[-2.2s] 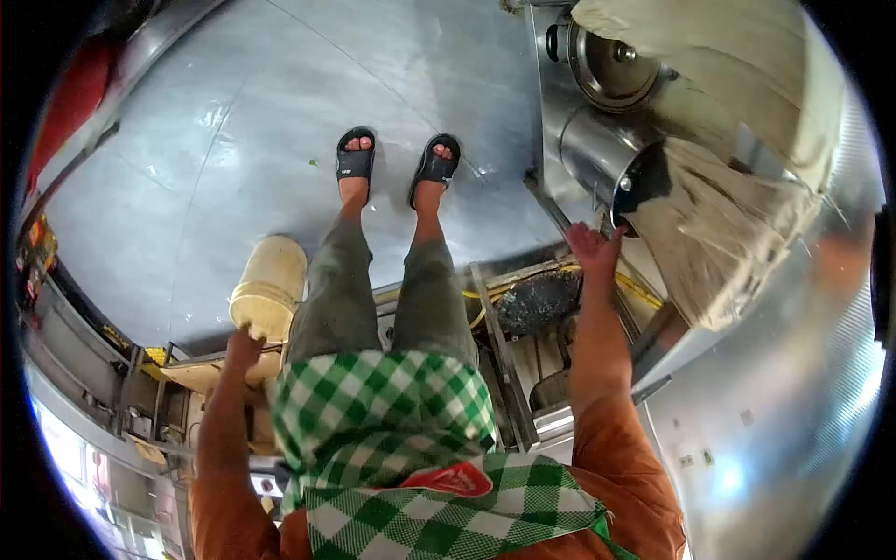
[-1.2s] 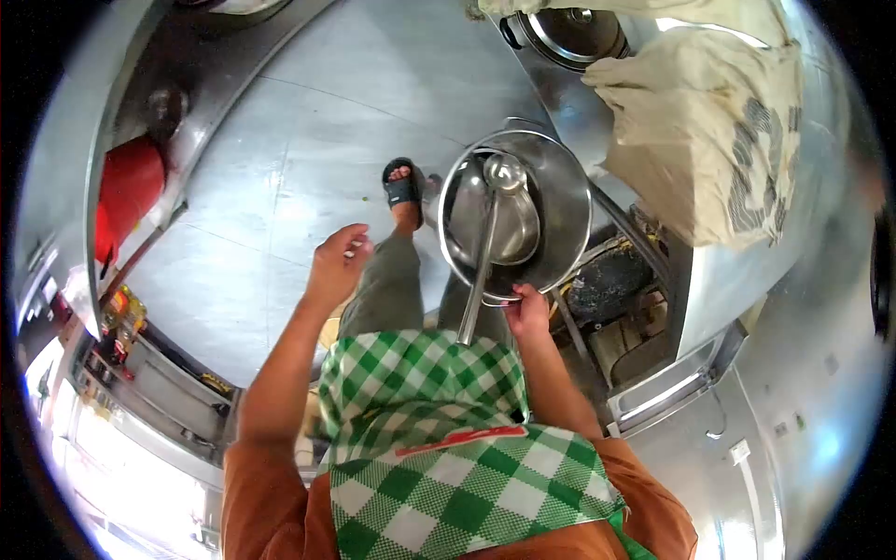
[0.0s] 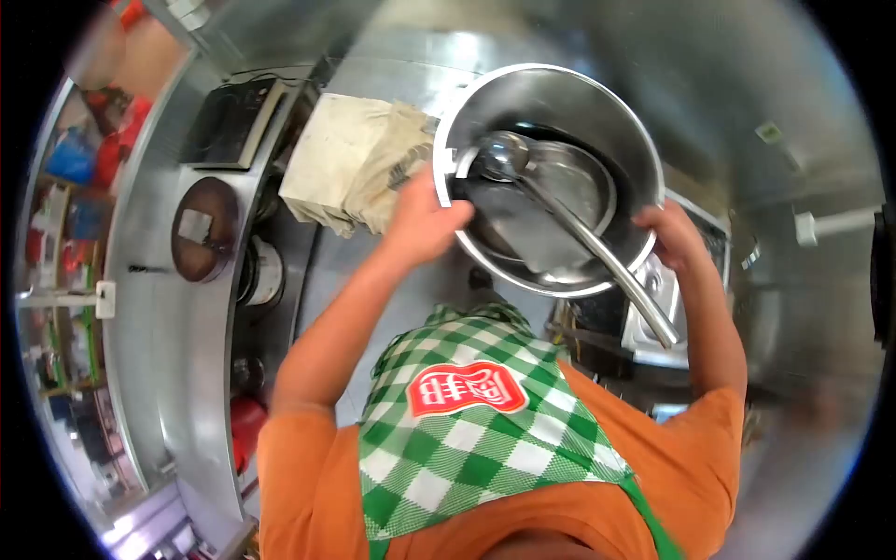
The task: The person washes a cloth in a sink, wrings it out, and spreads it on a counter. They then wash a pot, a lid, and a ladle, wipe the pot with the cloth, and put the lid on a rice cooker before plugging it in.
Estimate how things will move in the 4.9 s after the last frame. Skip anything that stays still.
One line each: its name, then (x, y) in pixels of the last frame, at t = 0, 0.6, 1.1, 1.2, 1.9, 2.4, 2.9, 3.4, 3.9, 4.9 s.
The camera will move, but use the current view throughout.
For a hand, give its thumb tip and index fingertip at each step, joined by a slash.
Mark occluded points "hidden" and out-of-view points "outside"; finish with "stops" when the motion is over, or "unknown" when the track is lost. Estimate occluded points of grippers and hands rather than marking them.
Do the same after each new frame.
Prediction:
large steel stockpot: (547, 181) (546, 180) (671, 174) stops
long steel ladle: (574, 231) (542, 226) (635, 275) stops
plain cream cloth: (333, 157) (333, 157) (330, 187) (335, 190) (341, 298) (248, 424) (195, 435) (194, 392) (213, 367) (165, 313)
beige cloth with dark print: (392, 165) (392, 165) (392, 165) (418, 247) (472, 214) (472, 214) (472, 214) (472, 214) (472, 214) (377, 262)
left hand: (458, 209)/(463, 159) (365, 167)/(352, 141) (280, 213)/(255, 203) (283, 197)/(261, 195) (345, 200)/(347, 162) (287, 427)/(281, 428) (185, 451)/(186, 449) (245, 413)/(219, 405) (235, 417)/(211, 397) (366, 294)/(361, 288)
right hand: (638, 218)/(636, 214) (623, 213)/(623, 214) (553, 279)/(553, 279) (502, 235)/(508, 230) (345, 216)/(349, 209) (240, 339)/(231, 320) (177, 346)/(171, 338) (245, 364)/(218, 342) (255, 353)/(244, 339) (398, 268)/(382, 259)

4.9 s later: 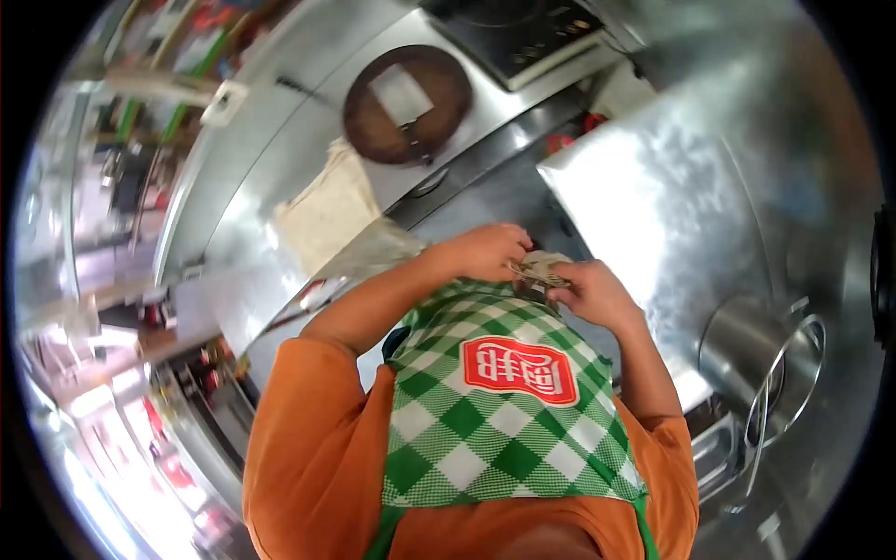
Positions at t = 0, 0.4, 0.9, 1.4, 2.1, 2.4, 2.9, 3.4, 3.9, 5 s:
beige cloth with dark print: (540, 272) (499, 266) (408, 302) (337, 235) (339, 240) (347, 229) (382, 252) stops
left hand: (511, 274)/(510, 264) (471, 292)/(452, 295) (375, 313)/(367, 319) (369, 256)/(338, 240) (393, 254)/(357, 248) (385, 236)/(357, 223) (407, 250)/(374, 231) (680, 269)/(689, 236) (753, 265)/(761, 244) (811, 253)/(816, 246)
right hand: (552, 295)/(547, 276) (547, 268)/(535, 255) (440, 257)/(433, 232) (424, 182)/(418, 159) (629, 270)/(636, 264) (639, 293)/(645, 291) (829, 365)/(830, 363) (836, 382)/(837, 379) (834, 364)/(832, 362) (855, 377)/(858, 373)

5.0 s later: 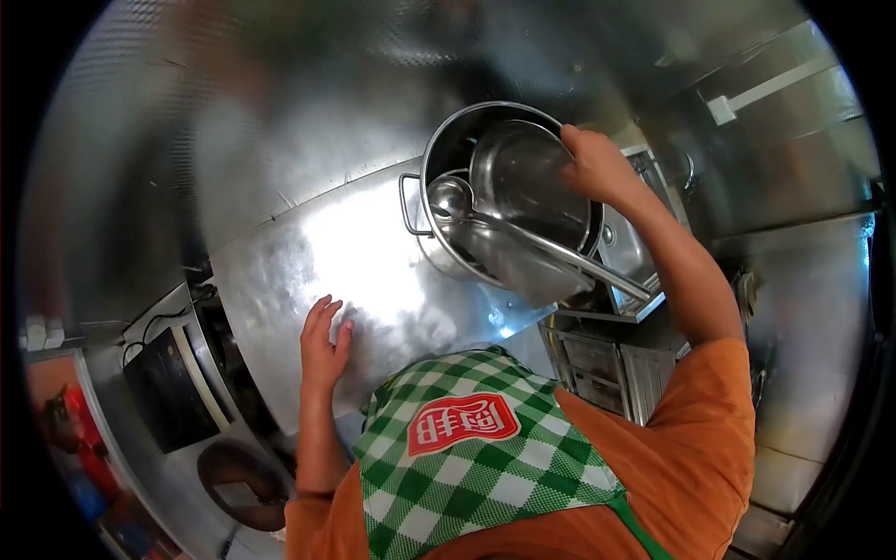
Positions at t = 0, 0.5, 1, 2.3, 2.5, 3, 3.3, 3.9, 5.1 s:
round perforated steel steamer tray: (529, 185) (549, 186) (532, 188) (302, 378) (301, 379) (313, 399) stops
rectangular steel scraper plate: (525, 266) (525, 266) (534, 287) (518, 269) (525, 258) (338, 401) (300, 414) (306, 412) (307, 415)
rectangular steel scraper plate: hidden hidden hidden hidden hidden (529, 232) (529, 232) (586, 153) (334, 417)
left hand: (346, 324)/(339, 304) (454, 348)/(448, 315) (506, 310)/(517, 300) (289, 414)/(291, 413) (285, 417)/(282, 428) (342, 414)/(336, 369) (296, 410)/(291, 403) (298, 403)/(289, 408) (320, 408)/(296, 399)
right hand: (573, 163)/(571, 145) (580, 164)/(581, 154) (599, 202)/(605, 200) (521, 317)/(522, 301) (545, 273)/(559, 273) (477, 389)/(470, 376) (520, 185)/(532, 179) (595, 118)/(595, 111) (479, 209)/(475, 194)

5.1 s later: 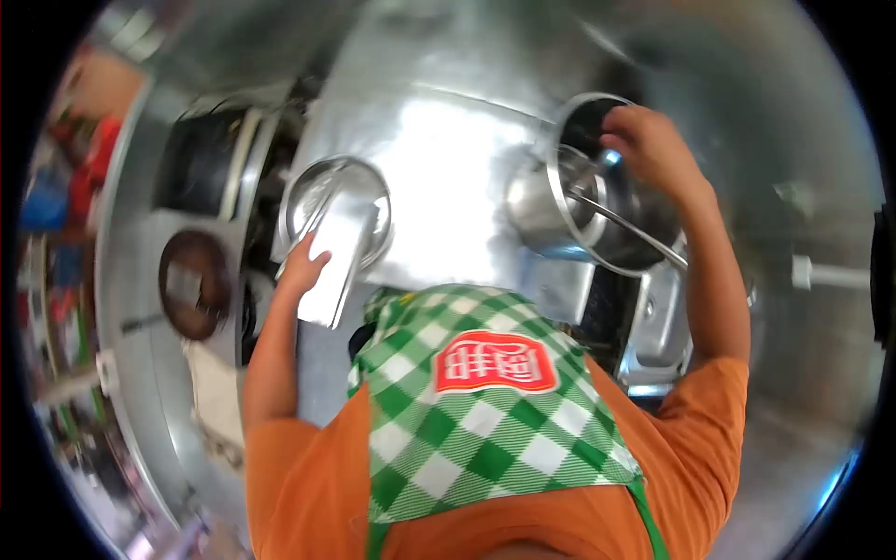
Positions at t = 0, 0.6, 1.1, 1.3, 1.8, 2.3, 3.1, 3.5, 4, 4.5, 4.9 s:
rectangular steel scraper plate: (337, 263) (334, 235) (347, 243) stops
steel mixing bowl: (577, 189) (577, 189) (577, 189) (577, 189) (599, 193) (611, 170) (423, 127) (309, 201) (347, 206) (411, 196) (457, 230)
slim steel knife: (599, 176) (599, 176) (599, 176) (606, 170) (610, 152) (606, 159) (559, 243) (427, 215) (429, 213) hidden hidden
left hand: (329, 254)/(314, 233) (318, 247)/(307, 230) (336, 259)/(318, 217) (337, 263)/(321, 220) (356, 241)/(345, 188) (434, 208)/(441, 151) (385, 136)/(367, 73) (295, 246)/(289, 231) (325, 255)/(312, 237) (371, 233)/(363, 211) (426, 263)/(416, 240)
right hand: (608, 143)/(611, 131) (598, 199)/(599, 195) (583, 186)/(587, 182) (577, 172)/(588, 175) (595, 169)/(598, 160) (568, 183)/(568, 175) (513, 194)/(523, 133) (432, 243)/(426, 235) (442, 244)/(427, 229) (565, 205)/(564, 207) (558, 231)/(556, 227)

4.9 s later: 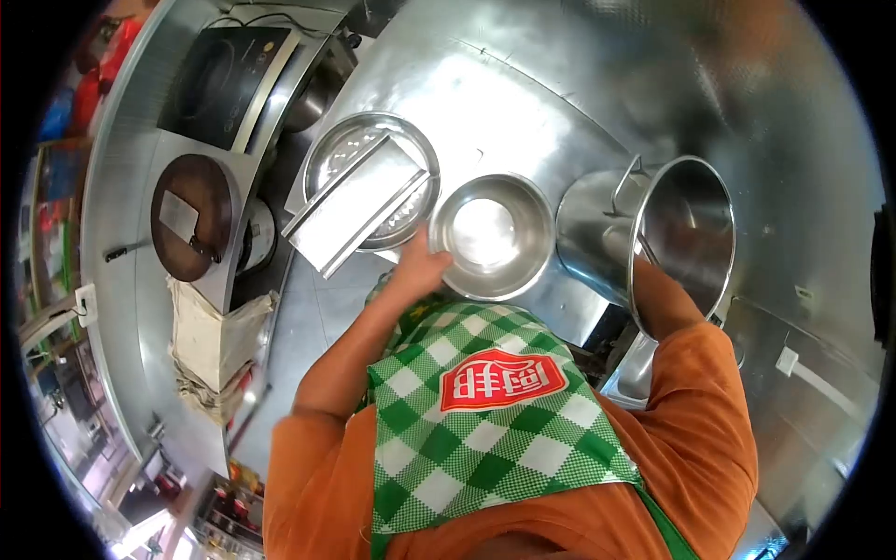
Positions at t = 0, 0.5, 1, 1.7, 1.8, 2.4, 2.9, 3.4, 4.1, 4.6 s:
long steel ladle: (650, 255) (650, 255) (650, 255) (627, 253) (629, 262) hidden hidden hidden hidden hidden
steel mixing bowl: (491, 237) (491, 245) (315, 115) stops
small steel spoon: hidden (666, 232) (485, 252) (328, 120) stops
left hand: (445, 254)/(438, 225) (453, 257)/(449, 232) (440, 214)/(430, 189) (594, 157)/(588, 137) (616, 170)/(610, 145) (668, 391)/(681, 374) (651, 411)/(672, 395) (636, 406)/(654, 392) stops
right hand: (579, 247)/(577, 241) (673, 265)/(673, 259) (491, 276)/(490, 273) (652, 299)/(662, 290) (646, 299)/(646, 292) (611, 323)/(613, 307) (552, 354)/(550, 339) (545, 342)/(540, 328) (553, 340)/(544, 326) (560, 343)/(549, 329)

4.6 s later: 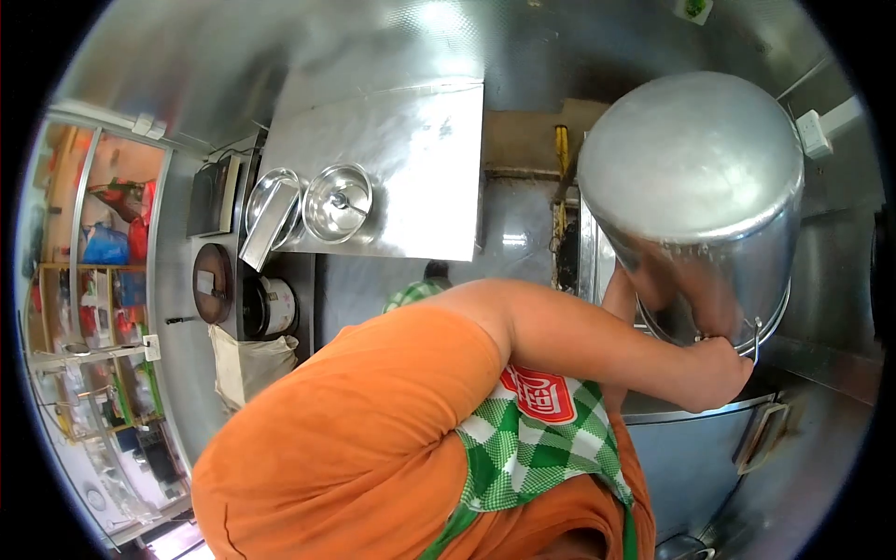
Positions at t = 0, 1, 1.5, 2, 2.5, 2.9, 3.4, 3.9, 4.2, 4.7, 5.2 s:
large steel stockpot: (693, 207) (489, 81) (436, 80) (372, 81) (380, 79) (401, 84) (349, 99) (349, 99) (349, 99) (349, 99) hidden
long steel ladle: hidden (523, 104) (459, 110) (398, 94) (420, 67) (444, 72) (355, 80) (355, 80) (355, 80) hidden hidden
left hand: (711, 389)/(726, 367) (382, 94)/(374, 79) (352, 98)/(348, 94) (321, 104)/(323, 107) (299, 116)/(301, 112) (298, 115)/(310, 117) (282, 279)/(283, 279) (362, 394)/(361, 400) (397, 413)/(402, 422) (496, 430)/(507, 432) (443, 442)/(447, 447)
right hand: (627, 356)/(615, 345) (590, 117)/(603, 113) (515, 72)/(535, 72) (430, 73)/(445, 71) (439, 212)/(439, 182) (651, 219)/(678, 222) (662, 249)/(684, 237) (607, 222)/(620, 203) (571, 222)/(580, 220) (445, 220)/(445, 214) (287, 358)/(291, 353)

